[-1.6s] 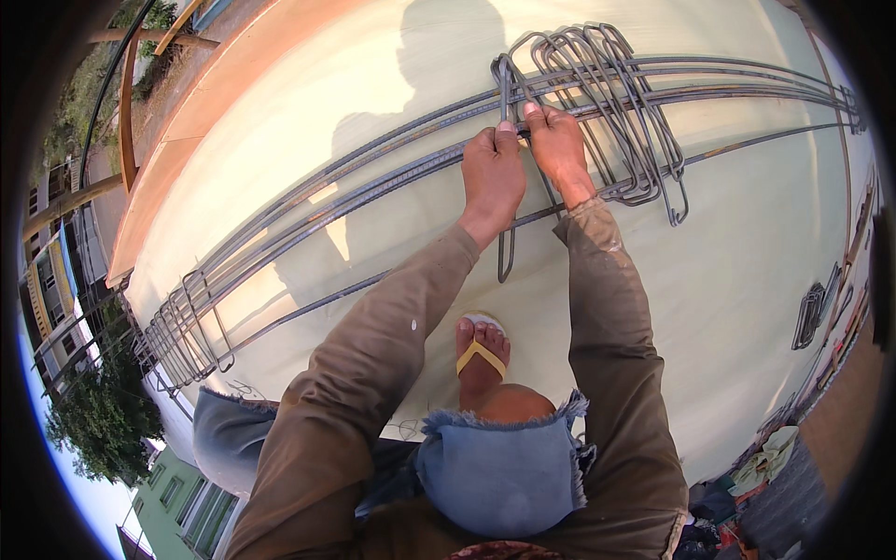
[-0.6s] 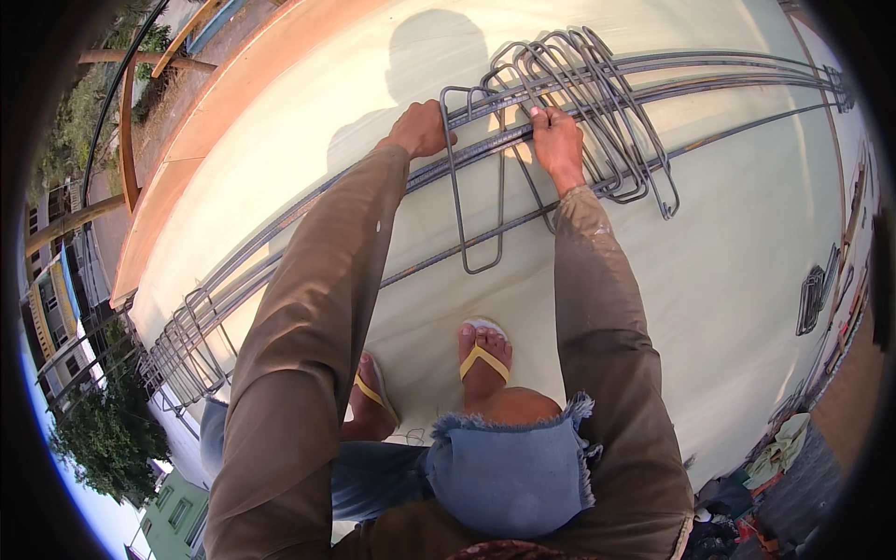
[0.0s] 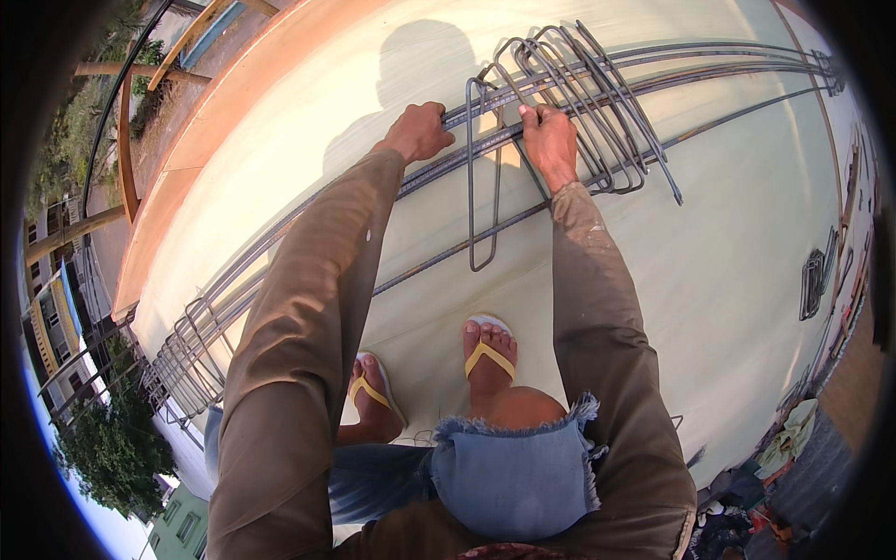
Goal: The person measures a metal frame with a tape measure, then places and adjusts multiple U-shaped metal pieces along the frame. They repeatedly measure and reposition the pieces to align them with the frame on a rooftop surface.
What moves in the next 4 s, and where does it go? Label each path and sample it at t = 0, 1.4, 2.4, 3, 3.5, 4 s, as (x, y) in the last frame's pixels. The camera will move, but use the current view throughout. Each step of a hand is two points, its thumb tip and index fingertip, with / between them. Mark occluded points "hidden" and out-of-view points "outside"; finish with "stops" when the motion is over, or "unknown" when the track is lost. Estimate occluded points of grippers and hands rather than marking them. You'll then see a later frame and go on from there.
left hand: (447, 138)/(435, 126) (475, 111)/(488, 143) (453, 182)/(434, 173) (451, 180)/(437, 174) stops
right hand: (523, 108)/(529, 124) (536, 107)/(543, 123) (538, 122)/(542, 131) (537, 124)/(551, 135) (533, 137)/(544, 139) (519, 168)/(508, 181)

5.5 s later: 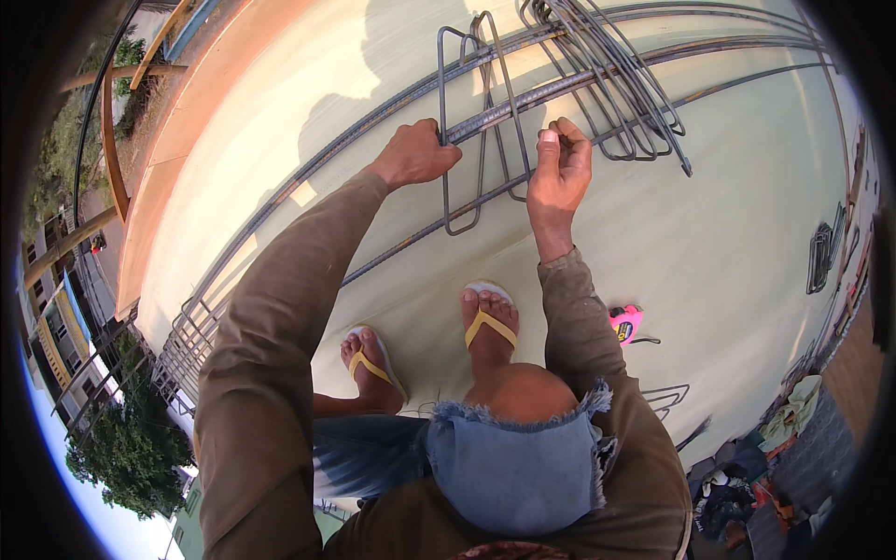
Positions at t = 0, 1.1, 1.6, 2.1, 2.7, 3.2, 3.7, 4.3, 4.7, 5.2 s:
rectangular steel stirrup: (463, 130) (451, 132) (484, 130) (499, 130) (498, 129) (498, 133) (492, 133) (465, 132) (443, 139) (318, 211)
bundle of long steel rebars: (473, 126) (470, 147) (466, 150) (475, 161) (467, 164) (472, 153) (471, 156) (464, 161) (464, 159) (453, 170)
left hand: (449, 151)/(431, 148) (448, 72)/(463, 103) (510, 91)/(496, 115) (547, 102)/(536, 117) (496, 94)/(480, 105) (497, 97)/(490, 96) (485, 97)/(480, 94) (449, 78)/(452, 100) (433, 70)/(438, 98) (288, 152)/(307, 176)
right hand: (543, 140)/(552, 126) (566, 72)/(560, 79) (569, 75)/(561, 84) (574, 78)/(566, 90) (567, 83)/(562, 90) (565, 78)/(558, 79) (567, 83)/(562, 88) (563, 82)/(559, 91) (556, 86)/(552, 92) (570, 85)/(561, 93)

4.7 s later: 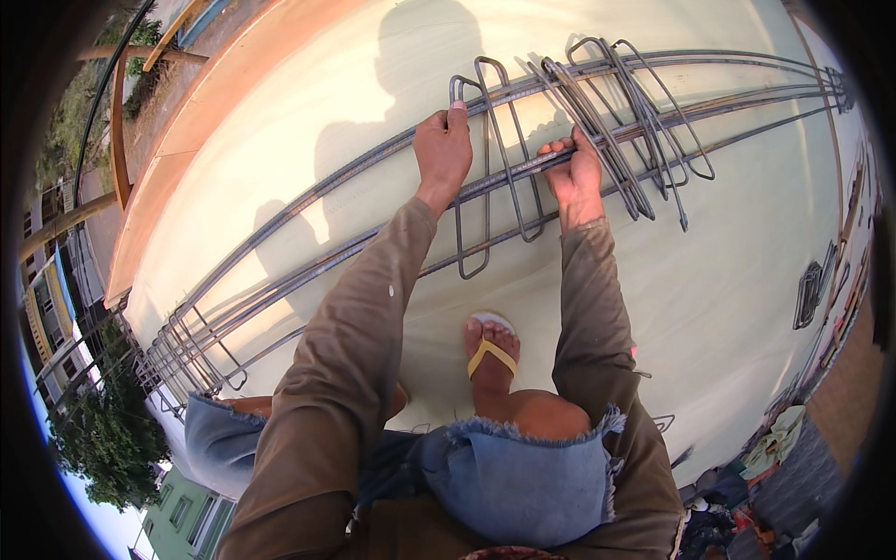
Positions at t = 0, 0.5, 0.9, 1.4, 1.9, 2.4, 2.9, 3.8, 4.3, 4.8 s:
rectangular steel stirrup: (470, 178) (337, 234) (289, 279) (260, 285) (260, 285) (260, 285) (264, 279) (259, 290) (226, 325) (242, 312)
bundle of long steel rebars: (473, 188) (461, 198) (446, 191) (407, 201) stops
left hand: (463, 104)/(464, 132) (307, 168)/(324, 194) (249, 227)/(262, 242) (194, 304)/(185, 308) (284, 267)/(236, 260) (291, 255)/(260, 254) (281, 268)/(246, 264) (265, 311)/(272, 310) (228, 338)/(235, 336) (241, 333)/(241, 331)
right hand: (575, 129)/(570, 135) (587, 128)/(578, 136) (584, 124)/(577, 125) (572, 191)/(565, 175) (412, 236)/(403, 210) (310, 266)/(309, 249) (283, 262)/(296, 243) (275, 308)/(279, 283) (294, 284)/(299, 268) (304, 277)/(310, 260)

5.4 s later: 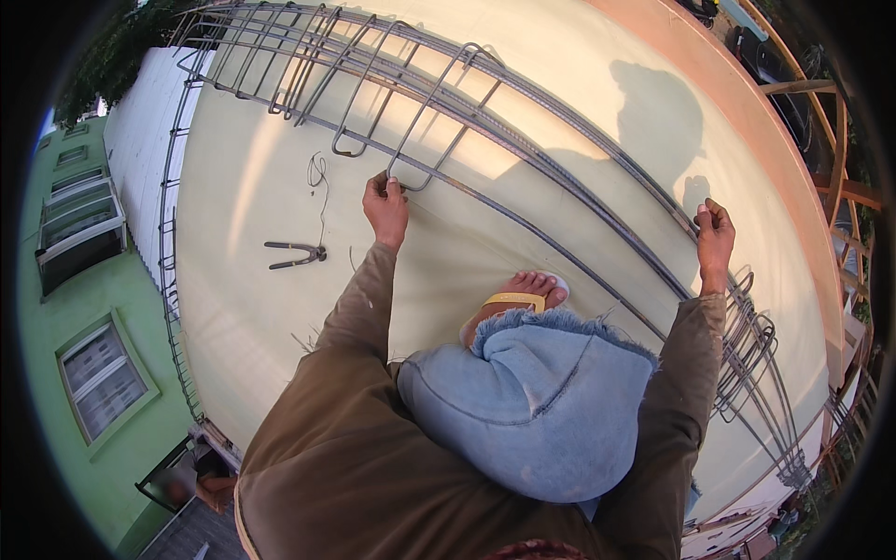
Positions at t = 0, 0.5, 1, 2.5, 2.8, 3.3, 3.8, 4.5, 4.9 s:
rectangular steel stirrup: (445, 118) (429, 108) (451, 111) stops
rectangular steel stirrup: (714, 314) (714, 315) (694, 289) (533, 160) stops
rectangular steel stirrup: hidden hidden (733, 346) (733, 346) (726, 334) (706, 330) (619, 226) (613, 222) (622, 228)
rectangular steel stirrup: hidden hidden hidden hidden hidden hidden hidden (726, 348) (721, 329)
rectangular steel stirrup: hidden hidden hidden hidden hidden hidden hidden (734, 360) (727, 342)
left hand: (391, 179)/(387, 176) (374, 162)/(374, 161) (409, 167)/(381, 148) (453, 193)/(456, 203) (448, 177)/(443, 190) (435, 197)/(427, 199) (513, 248)/(506, 253) (561, 257)/(545, 265) (548, 237)/(533, 240)
right hand: (704, 205)/(704, 201) (712, 310)/(712, 317) (678, 289)/(681, 286) (669, 229)/(675, 220) (715, 335)/(719, 339) (706, 315)/(710, 318) (607, 208)/(613, 208) (715, 347)/(720, 344) (703, 354)/(707, 357)

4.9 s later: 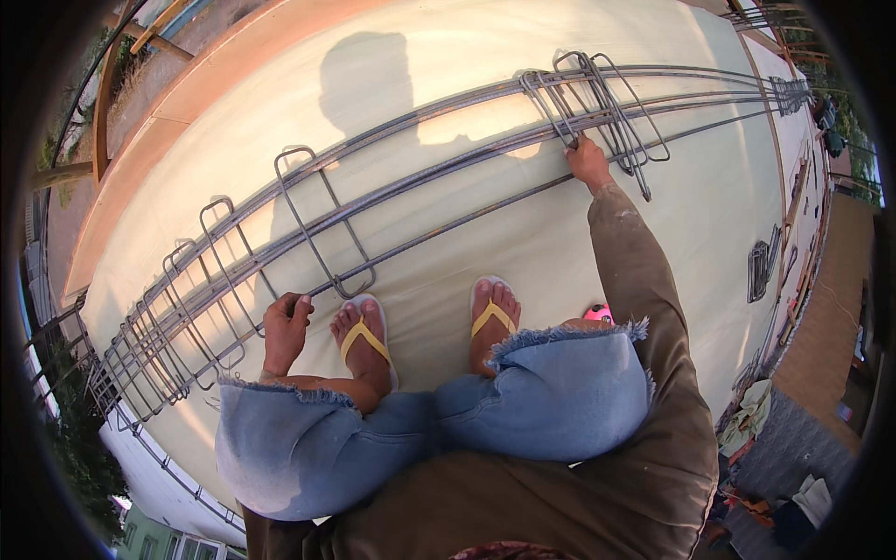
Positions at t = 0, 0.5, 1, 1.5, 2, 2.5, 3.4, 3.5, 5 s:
rectangular steel stirrup: (552, 119) (447, 174) (414, 191) (377, 205) (367, 211) (360, 204) stops
rectangular steel stirrup: (564, 120) (461, 169) (436, 181) (435, 181) (455, 174) stops
rectangular steel stirrup: hidden (599, 112) (599, 112) (599, 112) (599, 112) (599, 112) (599, 112) (599, 112) (580, 102)
rectangular steel stirrup: hidden (617, 127) (617, 127) (617, 127) (617, 127) (618, 126) (610, 132) (610, 131) (593, 121)
left hand: (306, 295)/(309, 304) (374, 186)/(355, 195) (397, 187)/(394, 193) (358, 207)/(356, 217) (375, 203)/(353, 199) (414, 194)/(404, 187) (450, 186)/(443, 180) (451, 188)/(446, 181) (597, 118)/(591, 124)
right hand: (567, 153)/(576, 149) (450, 196)/(459, 194) (434, 191)/(431, 201) (436, 189)/(439, 198) (462, 177)/(474, 159) (614, 133)/(620, 126) (602, 143)/(610, 137) (601, 144)/(610, 138) (639, 142)/(641, 153)

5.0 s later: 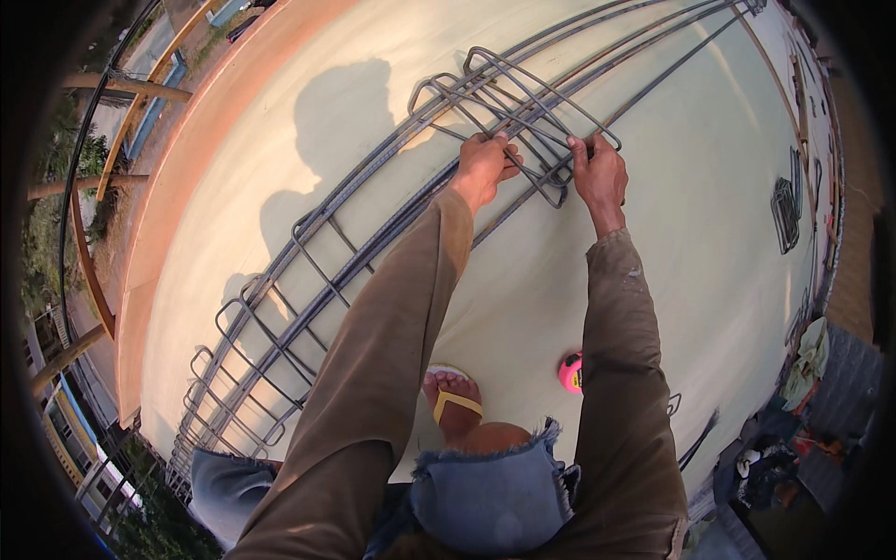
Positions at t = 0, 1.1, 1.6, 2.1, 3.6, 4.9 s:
rectangular steel stirrup: (469, 129) (457, 152) (427, 194) (406, 228) stops
rectangular steel stirrup: (501, 140) (484, 140) (496, 139) (494, 149) (478, 167) (451, 169)
rectangular steel stirrup: (525, 119) (551, 123) (551, 123) (551, 123) (551, 123) (522, 123)
left hand: (502, 135)/(503, 142) (488, 151)/(494, 150) (441, 184)/(452, 188) (358, 275)/(345, 274) (340, 287)/(350, 296) (338, 290)/(347, 299)
right hand: (572, 140)/(583, 150) (514, 189)/(518, 180) (526, 173)/(525, 173) (445, 262)/(448, 245) (488, 184)/(490, 181) (573, 180)/(568, 172)

